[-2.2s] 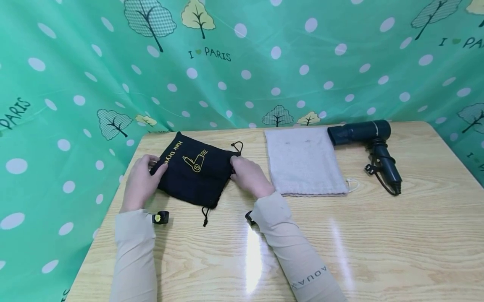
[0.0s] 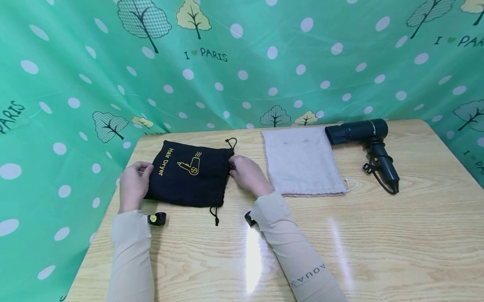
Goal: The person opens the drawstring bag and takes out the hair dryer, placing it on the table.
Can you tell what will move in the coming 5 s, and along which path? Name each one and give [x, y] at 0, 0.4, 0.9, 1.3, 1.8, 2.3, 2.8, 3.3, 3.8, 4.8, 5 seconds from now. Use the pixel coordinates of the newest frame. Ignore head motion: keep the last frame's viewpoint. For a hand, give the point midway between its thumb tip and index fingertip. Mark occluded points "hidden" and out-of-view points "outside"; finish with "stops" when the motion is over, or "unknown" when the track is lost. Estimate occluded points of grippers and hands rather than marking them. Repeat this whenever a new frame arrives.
black drawstring bag: [190, 174] [189, 174] [186, 173] [183, 174] [185, 174] [184, 174] [183, 175] [182, 174] [182, 174] [178, 175] [177, 175]
left hand: [146, 165] [144, 165] [139, 165] [135, 166] [141, 163] [141, 163] [137, 163] [136, 164] [143, 164] [132, 164] [131, 164]
right hand: [226, 166] [227, 166] [231, 164] [235, 163] [226, 162] [225, 162] [230, 160] [233, 156] [230, 162] [237, 157] [239, 157]

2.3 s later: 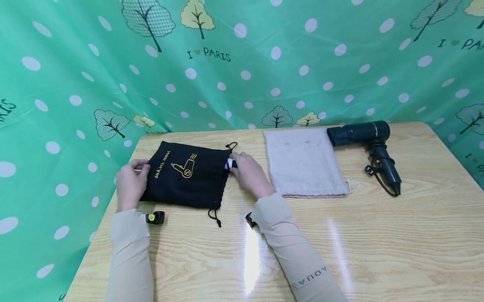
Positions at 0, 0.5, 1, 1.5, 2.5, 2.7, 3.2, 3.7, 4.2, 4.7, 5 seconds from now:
black drawstring bag: [185, 174] [184, 174] [183, 173] [183, 174] [179, 175] [178, 174] [181, 174] [179, 174] stops
left hand: [142, 162] [139, 162] [137, 163] [144, 163] [134, 163] [132, 163] [138, 163] [132, 160] [127, 160] [132, 162] [136, 166]
right hand: [227, 162] [232, 160] [235, 157] [232, 162] [239, 157] [241, 157] [243, 160] [246, 158] [252, 157] stops

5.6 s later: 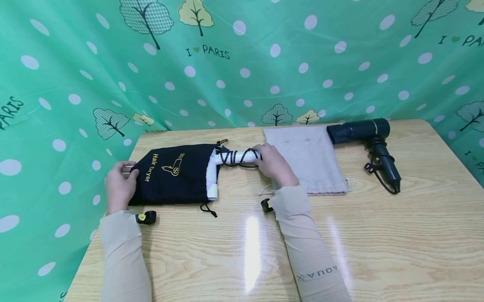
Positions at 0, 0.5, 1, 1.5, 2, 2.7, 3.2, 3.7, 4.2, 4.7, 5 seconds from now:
left hand: [129, 166] [128, 166] [127, 169] [127, 169] [137, 163] [134, 168] [131, 168] [129, 169] [125, 169] [153, 163] [162, 169]
right hand: [250, 155] [254, 154] [255, 156] [257, 158] [246, 157] [238, 160] [239, 159] [241, 160] [248, 159] [245, 160] [244, 159]

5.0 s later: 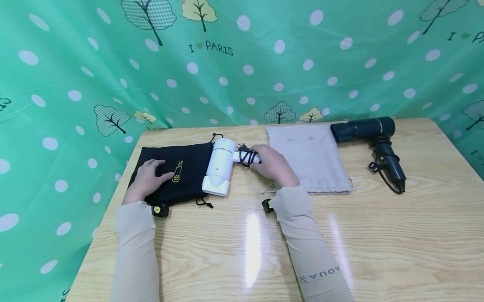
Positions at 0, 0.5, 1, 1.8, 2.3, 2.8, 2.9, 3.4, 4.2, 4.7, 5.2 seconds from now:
white hair dryer: [227, 159] [227, 158] [225, 152] [230, 146] [230, 146] [235, 144] [235, 144] [240, 142] [239, 143] [242, 143] [244, 142]
left hand: [164, 167] [162, 169] [158, 172] [161, 167] [174, 167] [174, 168] [174, 169] [175, 169] [193, 169] [192, 172] [192, 167]
right hand: [247, 158] [247, 158] [245, 157] [243, 157] [243, 157] [245, 157] [244, 157] [248, 154] [245, 150] stops

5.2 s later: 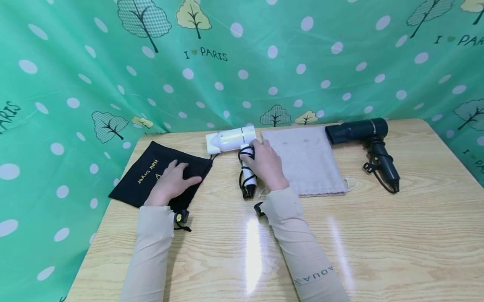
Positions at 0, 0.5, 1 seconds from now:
black drawstring bag: [163, 176] [164, 175] [173, 171]
left hand: [189, 171] [189, 172] [192, 180]

